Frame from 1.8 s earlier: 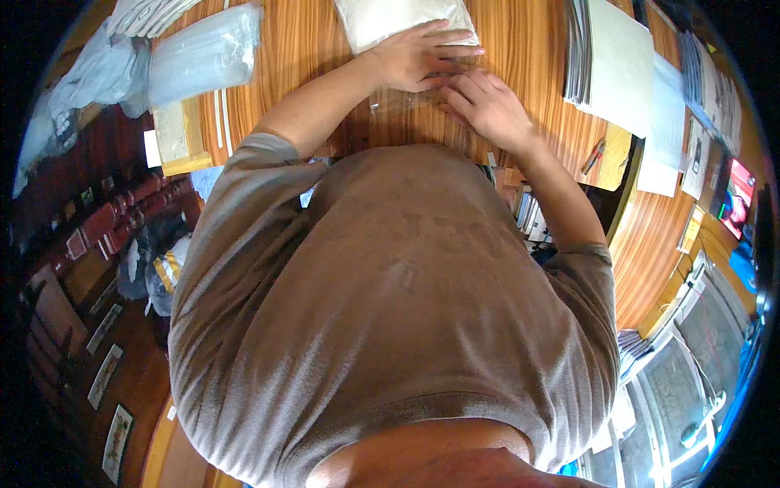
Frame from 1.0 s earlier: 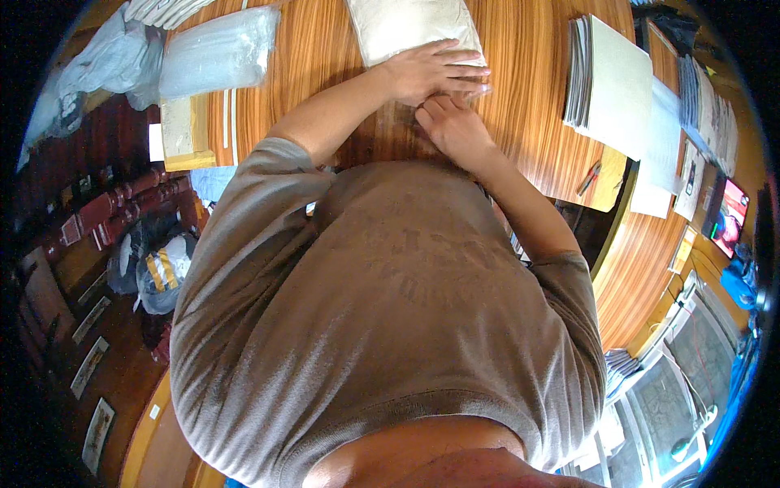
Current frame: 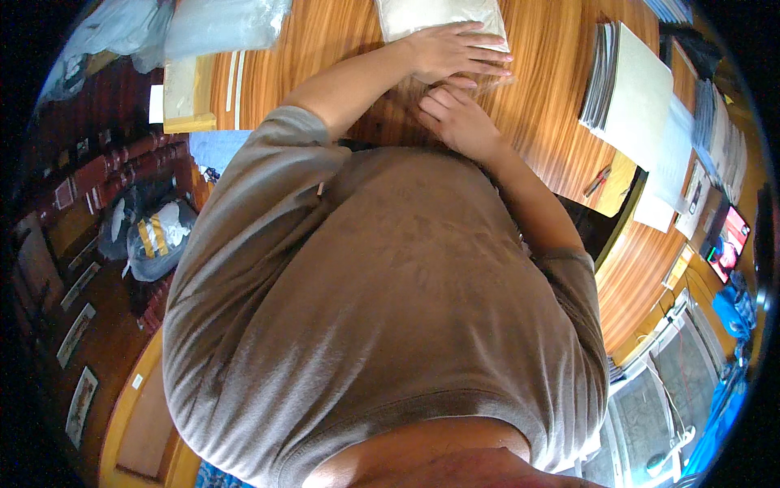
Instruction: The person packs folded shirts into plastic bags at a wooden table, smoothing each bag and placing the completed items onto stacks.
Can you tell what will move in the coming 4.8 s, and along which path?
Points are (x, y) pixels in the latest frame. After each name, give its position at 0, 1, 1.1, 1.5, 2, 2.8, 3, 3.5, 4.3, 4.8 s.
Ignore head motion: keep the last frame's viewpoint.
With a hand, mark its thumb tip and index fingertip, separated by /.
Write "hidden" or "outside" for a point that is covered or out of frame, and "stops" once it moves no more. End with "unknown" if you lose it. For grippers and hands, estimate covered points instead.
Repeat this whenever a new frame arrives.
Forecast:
cream folded shirt in clear bag: (441, 17) (439, 19) (438, 18) (441, 21) (432, 21) (427, 5) (428, 6) (426, 11) (422, 8) (419, 9)
right hand: (431, 125)/(424, 114) (502, 91)/(496, 69) (507, 95)/(505, 82) (523, 97)/(524, 89) (525, 63)/(532, 61) (494, 15)/(487, 26) (498, 14)/(494, 23) (492, 7)/(480, 20) (491, 9)/(488, 19) (482, 1)/(486, 11)

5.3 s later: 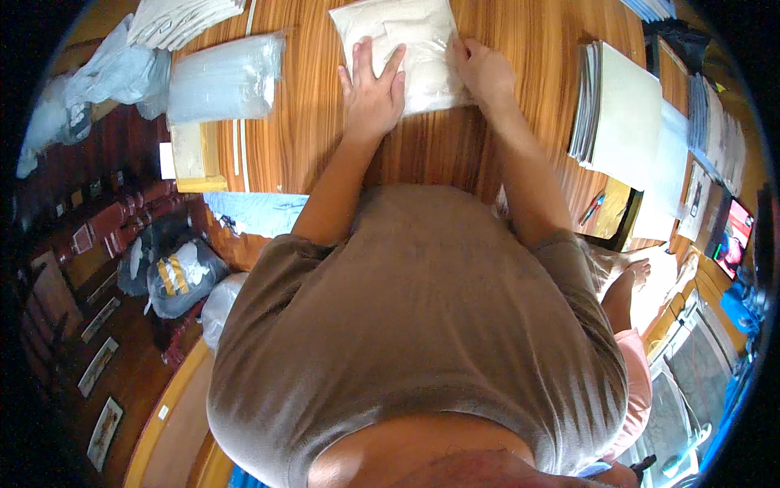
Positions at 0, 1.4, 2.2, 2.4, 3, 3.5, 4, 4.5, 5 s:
cream folded shirt in clear bag: (405, 52) (426, 93) (424, 97) (423, 120) (437, 79) (440, 82) (434, 67) (435, 74) (449, 64)
left hand: (402, 76)/(401, 52) (445, 96)/(441, 56) (390, 110)/(355, 83) (382, 113)/(380, 97) (354, 78)/(342, 73) (445, 76)/(454, 52) (419, 119)/(431, 93) (372, 89)/(354, 73) (419, 38)/(408, 32)
right hand: (459, 43)/(470, 53) (420, 93)/(444, 51) (488, 56)/(517, 48) (479, 111)/(484, 114) (482, 116)/(484, 94) (445, 75)/(462, 50) (468, 105)/(478, 73) (429, 149)/(434, 128) (466, 102)/(469, 109)

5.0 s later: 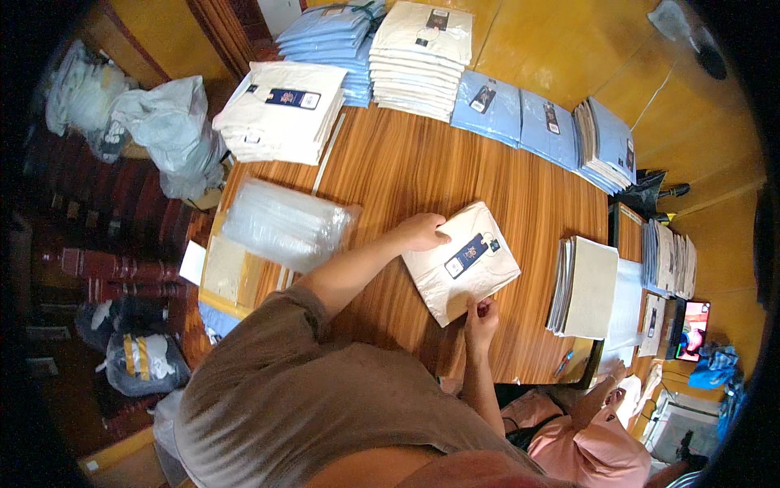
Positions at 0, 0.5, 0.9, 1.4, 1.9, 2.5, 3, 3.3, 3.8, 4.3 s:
cream folded shirt in clear bag: (462, 261) (442, 21) (433, 35) (446, 32) (446, 32) (446, 32) hidden hidden hidden hidden
cream folded shirt with navy tag: (283, 100) (283, 100) (283, 100) (292, 95) (285, 98) (412, 197) (427, 295) (434, 296) (436, 293) (440, 291)
left hand: (449, 241)/(439, 232) (408, 4)/outside (433, 45)/(420, 14) (255, 98)/(243, 104) (334, 152)/(349, 151) (365, 183)/(384, 171) (400, 332)/(397, 323) (383, 349)/(381, 350) (390, 334)/(375, 323) (409, 330)/(422, 303)
right hand: (475, 296)/(474, 300) (483, 28)/(495, 33) (472, 34)/(491, 34) (331, 108)/(339, 106) (316, 93)/(326, 95) (449, 221)/(462, 210) (462, 276)/(464, 253) (471, 258)/(480, 240) (458, 344)/(476, 335) (436, 349)/(435, 337)

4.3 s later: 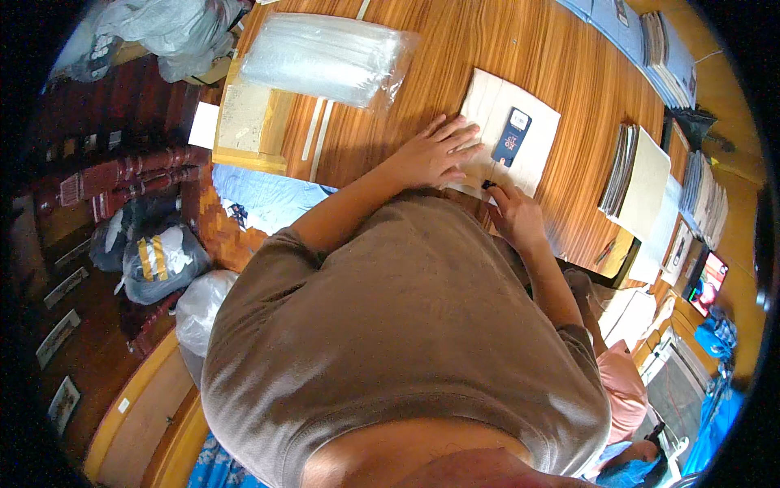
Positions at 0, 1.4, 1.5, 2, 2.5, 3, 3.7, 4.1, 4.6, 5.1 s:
bundle of clear plastic bags: (324, 60) (355, 120) (359, 118) (365, 123) (359, 123) (395, 126) (357, 72) stops
single clear plastic bag: hidden hidden hidden hidden (375, 84) (647, 121) (571, 159) (556, 106) (524, 49) (514, 68)
left hand: (465, 176)/(483, 146) (352, 122)/(339, 78) (351, 117)/(336, 81) (344, 108)/(361, 63) (342, 106)/(356, 77) (379, 153)/(396, 124) (521, 159)/(535, 155) (507, 79)/(501, 71) (480, 59)/(471, 56) (465, 81)/(458, 80)
right hand: (491, 203)/(491, 189) (368, 82)/(397, 79) (384, 75)/(409, 72) (395, 81)/(421, 82) (395, 55)/(403, 53) unknown

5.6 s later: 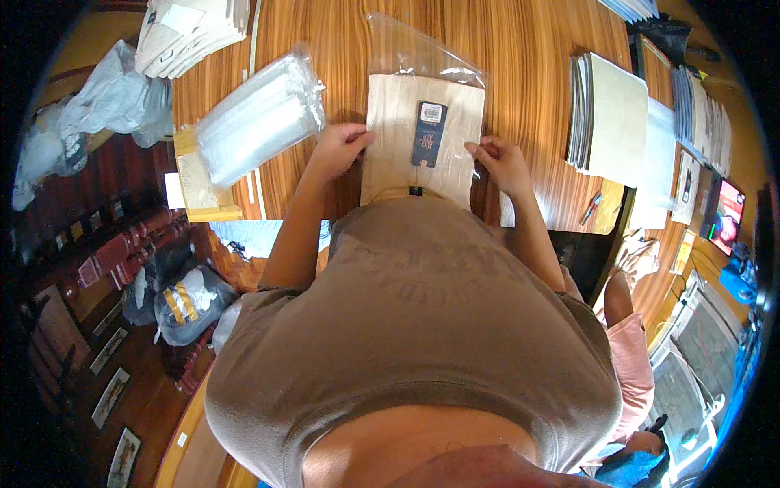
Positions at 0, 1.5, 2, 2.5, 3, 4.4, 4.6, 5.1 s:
cream folded shirt with navy tag: (422, 140) (409, 103) (419, 107) (450, 163) (469, 130) (440, 88) (439, 91) (440, 96)
single clear plastic bag: (424, 95) (409, 95) (415, 98) (446, 161) (457, 103) (434, 87) (434, 91) (438, 94)
left hand: (372, 136)/(369, 138) (453, 151)/(454, 141) (435, 208)/(453, 157) (425, 195)/(436, 184) (437, 93)/(415, 58) (475, 143)/(497, 134) (475, 141)/(497, 134) (477, 141)/(506, 139)
right hand: (470, 148)/(475, 148) (460, 151)/(458, 154) (447, 141)/(441, 155) (503, 203)/(515, 187) (498, 117)/(485, 111) (505, 181)/(499, 168) (492, 166)/(493, 151) (486, 190)/(482, 180)

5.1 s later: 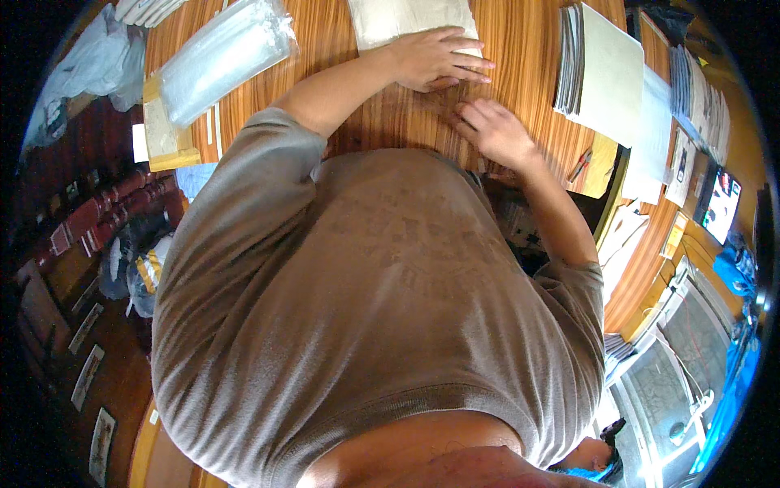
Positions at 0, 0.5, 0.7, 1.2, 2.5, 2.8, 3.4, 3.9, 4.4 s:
cream folded shirt with navy tag: (412, 21) (415, 22) (414, 24) (413, 25) (411, 27) (401, 5) (402, 8) (394, 9) (393, 1)
single clear plastic bag: (413, 28) (415, 28) (414, 29) (413, 30) (411, 31) (401, 7) (402, 10) (394, 11) (393, 2)
left hand: (455, 81)/(487, 80) (459, 81)/(489, 82) (457, 80)/(488, 81) (458, 81)/(488, 80) (374, 80)/(377, 73) (356, 13)/(367, 20) (349, 22)/(354, 29) (350, 21)/(344, 21) (399, 28)/outside
right hand: (463, 129)/(458, 118) (437, 135)/(427, 120) (429, 127)/(422, 110) (410, 143)/(402, 127) (484, 72)/(492, 70) (464, 21)/(469, 21) (465, 18)/(466, 29) (459, 14)/(463, 26) outside

